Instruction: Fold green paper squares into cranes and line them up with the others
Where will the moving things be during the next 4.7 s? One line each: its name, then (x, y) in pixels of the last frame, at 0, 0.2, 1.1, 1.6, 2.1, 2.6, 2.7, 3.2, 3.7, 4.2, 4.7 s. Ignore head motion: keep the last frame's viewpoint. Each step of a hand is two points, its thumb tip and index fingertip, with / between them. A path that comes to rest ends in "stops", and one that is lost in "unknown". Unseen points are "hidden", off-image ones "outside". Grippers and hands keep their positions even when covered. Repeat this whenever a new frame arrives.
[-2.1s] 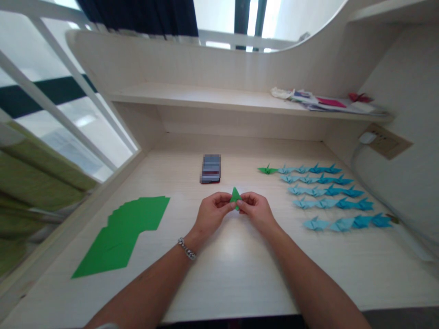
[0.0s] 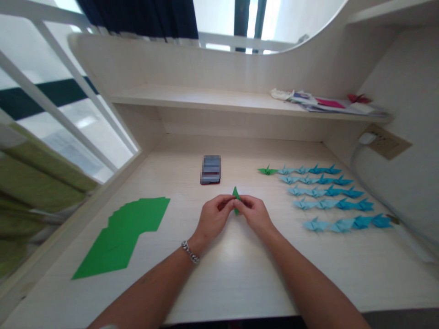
partly folded green origami paper: (236, 198) (237, 199) (237, 199) (237, 199) (237, 200) (236, 200) (236, 200) (237, 200) (236, 200) (232, 209) (231, 204)
right hand: (236, 202)/(232, 200) (239, 200)/(235, 199) (239, 201)/(243, 195) (239, 201)/(242, 194) (239, 202)/(242, 196) (238, 204)/(240, 201) (237, 204)/(238, 201) (238, 205)/(239, 201) (238, 206)/(238, 201) (233, 211)/(232, 207) (236, 208)/(232, 208)

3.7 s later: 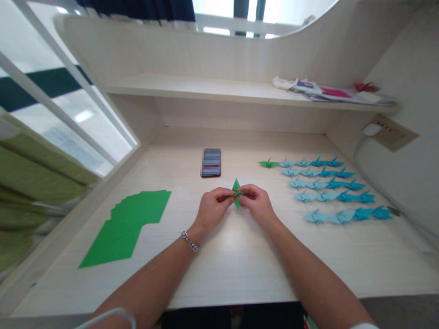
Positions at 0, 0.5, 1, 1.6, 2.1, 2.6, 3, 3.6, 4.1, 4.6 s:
partly folded green origami paper: (237, 193) (233, 201) (231, 197) (233, 194) (230, 192) (230, 193) (231, 197) (236, 195) (236, 195) (235, 199)
left hand: (235, 198)/(237, 195) (235, 194)/(234, 195) (232, 192)/(232, 192) (236, 197)/(233, 193) (233, 193)/(228, 189) (236, 198)/(229, 190) (234, 194)/(229, 188) (236, 198)/(233, 191) (236, 197)/(235, 192) (236, 200)/(235, 197)
right hand: (238, 198)/(238, 193) (234, 203)/(233, 199) (237, 200)/(232, 201) (235, 200)/(242, 194) (233, 201)/(235, 197) (235, 200)/(236, 197) (237, 199)/(236, 194) (239, 196)/(237, 191) (239, 196)/(237, 192) (237, 199)/(236, 197)

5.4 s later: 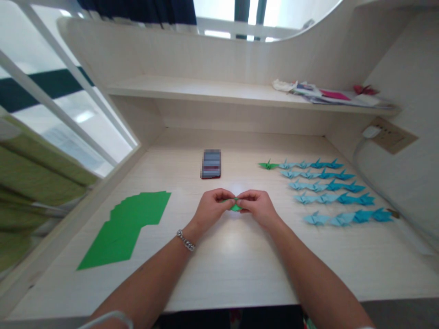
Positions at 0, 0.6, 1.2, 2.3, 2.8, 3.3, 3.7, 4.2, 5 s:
partly folded green origami paper: (236, 205) (235, 205) (236, 206) (236, 206) (236, 206) (232, 191) (237, 196) (236, 200) (235, 204)
left hand: (235, 202)/(235, 200) (235, 202)/(235, 199) (235, 202)/(236, 200) (235, 201)/(236, 197) (236, 202)/(232, 196) (231, 193)/(227, 189) (233, 197)/(233, 192) (235, 199)/(236, 196) (234, 201)/(236, 200)

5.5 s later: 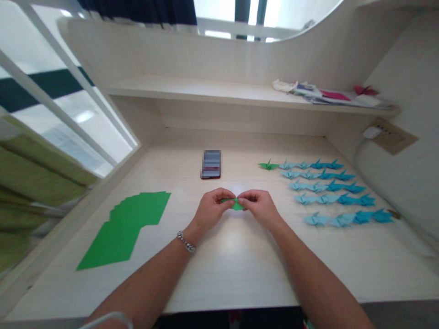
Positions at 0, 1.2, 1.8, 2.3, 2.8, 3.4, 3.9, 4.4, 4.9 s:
partly folded green origami paper: (237, 204) (235, 207) (237, 207) (237, 193) (238, 198) (236, 197) (237, 203) stops
left hand: (236, 202)/(235, 199) (234, 202)/(230, 198) (234, 200)/(233, 188) (238, 201)/(237, 201) (235, 198)/(235, 197) (235, 199)/(235, 195) (237, 204)/(237, 201) stops
right hand: (238, 201)/(237, 200) (239, 202)/(238, 205) (238, 201)/(238, 203) (241, 194)/(242, 191) (238, 200)/(237, 193) (239, 199)/(237, 194) (238, 204)/(237, 201) stops

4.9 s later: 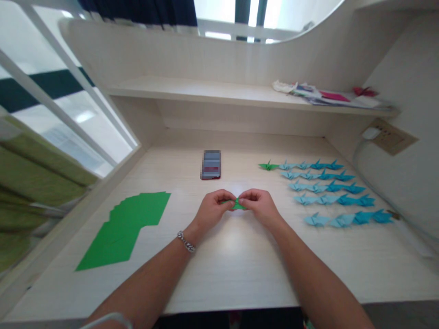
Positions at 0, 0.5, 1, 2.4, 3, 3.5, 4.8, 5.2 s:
left hand: (236, 204)/(237, 202) (237, 202)/(236, 200) (236, 202)/(232, 198) (236, 199)/(238, 192) (236, 202)/(237, 200) (237, 205)/(236, 203) stops

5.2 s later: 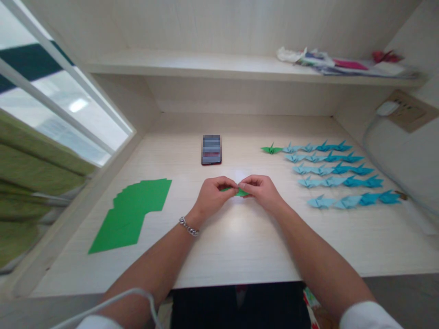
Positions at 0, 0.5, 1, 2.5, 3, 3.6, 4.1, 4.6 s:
partly folded green origami paper: (240, 192) (239, 190) (238, 192) (238, 179) stops
left hand: (238, 189)/(238, 188) (237, 190)/(235, 185) (237, 188)/(233, 185) (238, 184)/(236, 182) (236, 181)/(233, 178) stops
right hand: (240, 187)/(239, 186) (241, 188)/(238, 186) (240, 189)/(237, 185) (242, 180)/(242, 178) stops

